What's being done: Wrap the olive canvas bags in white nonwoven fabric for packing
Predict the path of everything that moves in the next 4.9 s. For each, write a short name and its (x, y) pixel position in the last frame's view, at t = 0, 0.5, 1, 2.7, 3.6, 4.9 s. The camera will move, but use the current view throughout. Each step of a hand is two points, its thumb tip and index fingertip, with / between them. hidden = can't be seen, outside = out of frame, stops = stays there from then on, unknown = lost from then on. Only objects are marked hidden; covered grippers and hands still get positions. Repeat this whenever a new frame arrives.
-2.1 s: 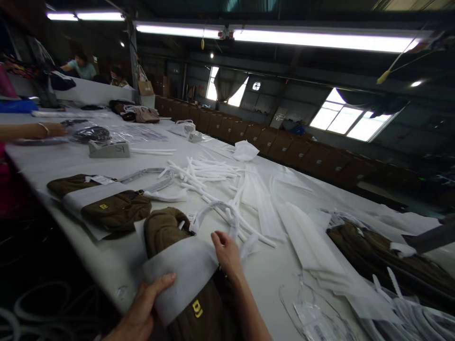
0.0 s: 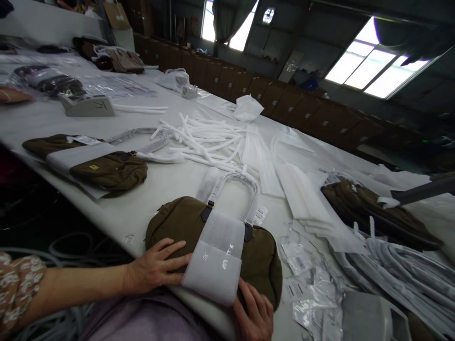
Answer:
white nonwoven fabric strip: (216, 259) (216, 262) (215, 265) (210, 282) (207, 285) (239, 204)
left hand: (176, 269)/(190, 274) (168, 278)/(180, 280) (189, 260)/(194, 261) (203, 251)/(192, 253) (189, 274)/(194, 272) (195, 289)/(212, 287)
right hand: (245, 304)/(232, 290) (243, 314)/(232, 303) (229, 302)/(230, 311) unknown

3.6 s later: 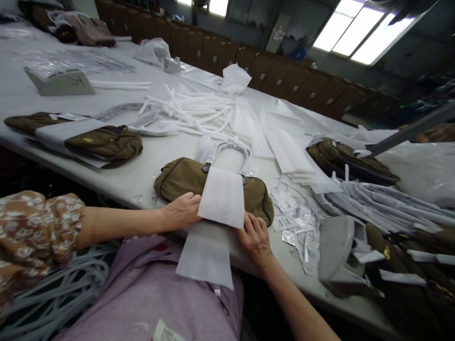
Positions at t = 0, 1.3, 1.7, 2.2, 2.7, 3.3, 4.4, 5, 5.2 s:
white nonwoven fabric strip: (215, 220) (237, 148) (239, 140) (218, 221) (217, 217) (216, 213) (218, 207) (221, 199) (220, 195)
left hand: (200, 213)/(203, 213) (206, 221)/(220, 217) (207, 220)/(221, 216) (204, 217)/(208, 212) (201, 214)/(205, 208) (201, 210)/(202, 205) (201, 210)/(208, 205) (208, 213)/(215, 207) (208, 214)/(215, 205)
right hand: (238, 226)/(234, 218) (261, 124)/(262, 136) (257, 114)/(260, 126) (233, 243)/(222, 229) (220, 227)/(222, 225) (225, 218)/(221, 207) (223, 216)/(218, 203) (218, 221)/(220, 202) (209, 217)/(220, 193)

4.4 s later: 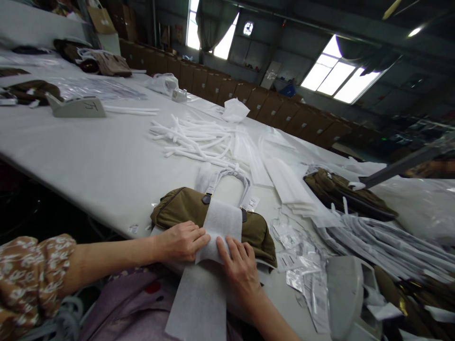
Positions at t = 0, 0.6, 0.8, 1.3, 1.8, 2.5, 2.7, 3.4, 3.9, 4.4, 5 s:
white nonwoven fabric strip: (217, 244) (220, 236) (219, 231) (219, 235) (218, 247) (218, 245) (218, 246) (220, 246) (220, 240) stops
left hand: (199, 248)/(207, 242) (206, 251)/(214, 244) (205, 253)/(213, 242) (206, 264)/(213, 243) (203, 254)/(213, 244) (197, 267)/(207, 258) (200, 259)/(206, 260) (197, 261)/(209, 260) (203, 256)/(209, 257) (207, 239)/(206, 221) (215, 291)/(225, 253)
right hand: (222, 256)/(217, 240) (217, 264)/(219, 241) (207, 257)/(219, 229) (214, 264)/(218, 239) (215, 294)/(207, 290) (231, 281)/(223, 264) (233, 281)/(225, 265) (242, 274)/(240, 252) (234, 285)/(238, 262) (234, 244)/(229, 245) (232, 241)/(228, 244)

